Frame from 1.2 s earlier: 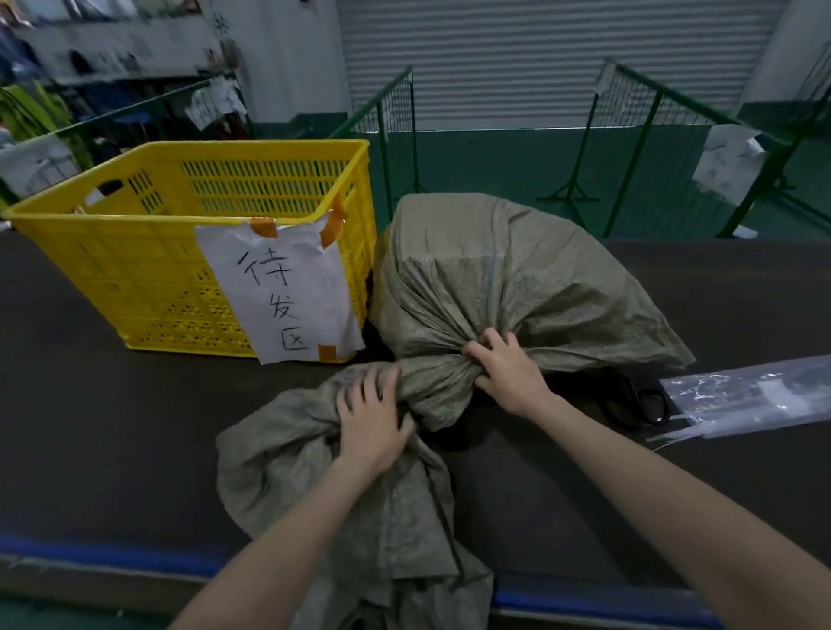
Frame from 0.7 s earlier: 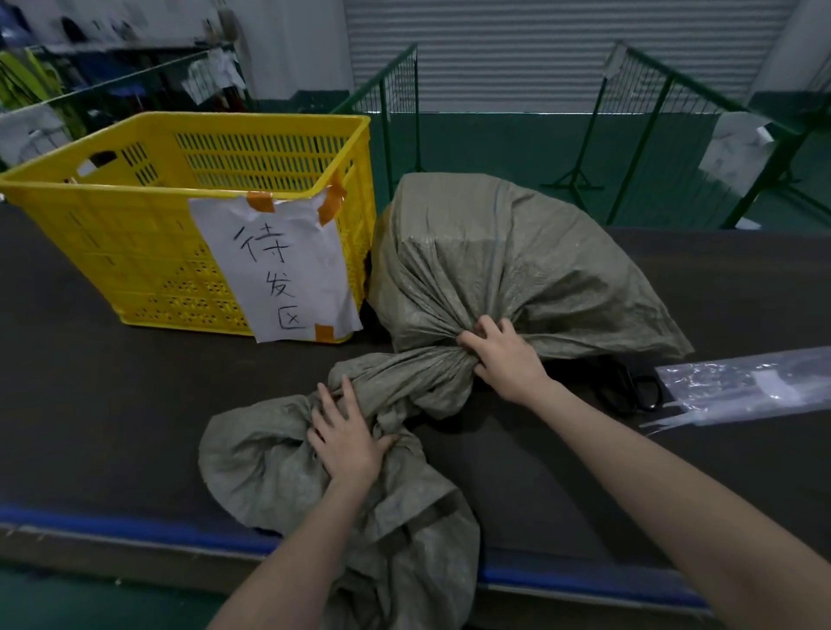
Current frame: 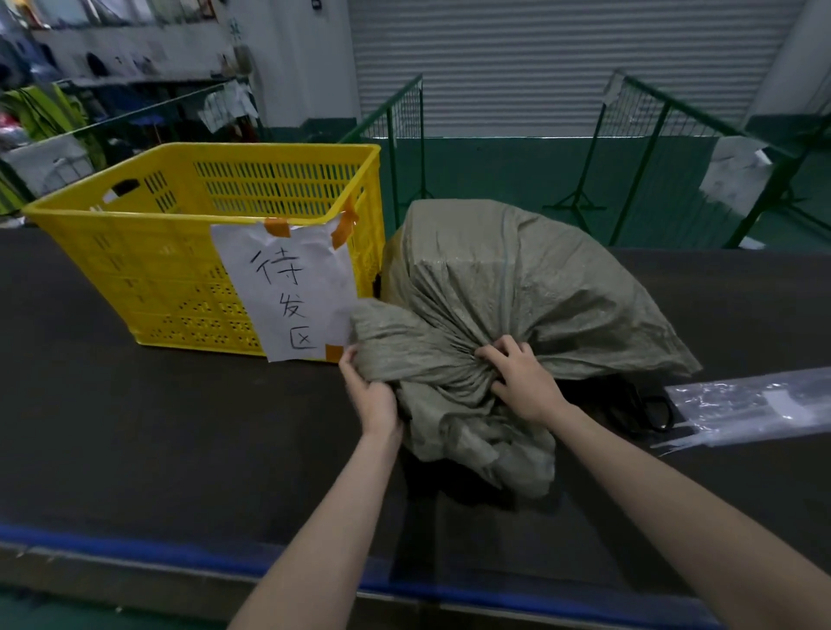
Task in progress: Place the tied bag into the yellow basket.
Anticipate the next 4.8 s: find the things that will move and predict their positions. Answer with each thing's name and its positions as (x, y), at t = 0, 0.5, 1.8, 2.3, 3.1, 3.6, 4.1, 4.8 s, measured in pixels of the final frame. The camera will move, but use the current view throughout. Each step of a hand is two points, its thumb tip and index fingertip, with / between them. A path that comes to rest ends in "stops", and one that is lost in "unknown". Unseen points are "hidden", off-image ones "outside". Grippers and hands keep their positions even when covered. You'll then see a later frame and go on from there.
tied gray-green woven sack: (500, 322) (493, 329) (510, 266) (516, 299) (515, 308) (517, 311) (515, 80) (178, 24)
left hand: (381, 362)/(366, 341) (410, 434)/(372, 362) (445, 246)/(456, 218) (466, 192)/(457, 194) (499, 218)/(483, 173) (478, 223)/(486, 195) outside outside
right hand: (493, 383)/(477, 354) (511, 400)/(507, 338) (568, 221)/(559, 205) (585, 192)/(569, 190) (562, 249)/(554, 204) (607, 205)/(582, 191) outside outside

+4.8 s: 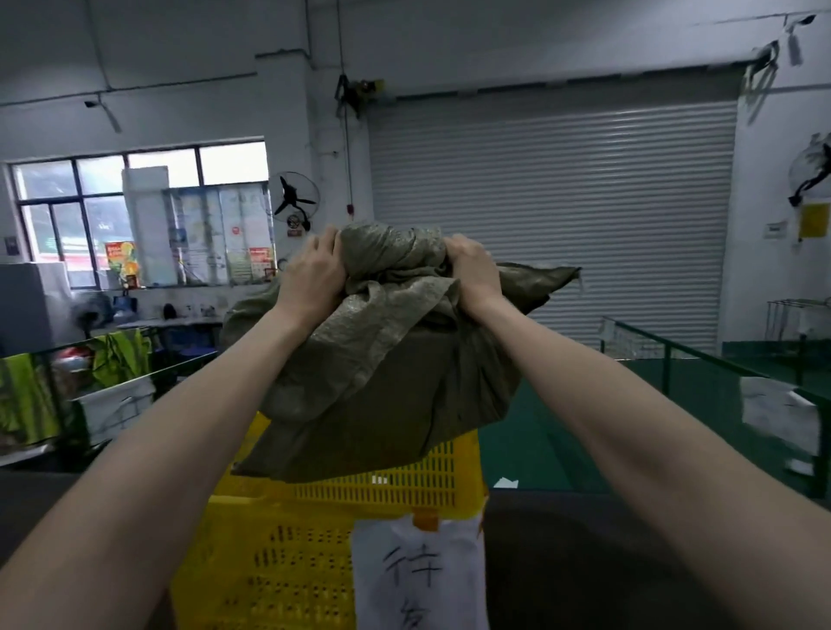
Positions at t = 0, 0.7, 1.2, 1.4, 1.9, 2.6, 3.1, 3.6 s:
tied gray-green woven sack: (383, 357) (341, 432) (334, 472) (330, 467) (337, 464) (373, 442) (371, 465) (372, 467)
left hand: (331, 260)/(334, 249) (291, 358)/(295, 345) (311, 435)/(302, 398) (318, 437)/(291, 396) (300, 446)/(287, 397) (384, 407)/(374, 388) (391, 492)/(403, 492) (388, 440)/(393, 420)
right hand: (438, 257)/(441, 264) (399, 376)/(397, 364) (423, 474)/(422, 465) (426, 476)/(427, 458) (408, 475)/(410, 447) (434, 385)/(456, 358) (420, 501)/(446, 517) (439, 487)/(439, 482)

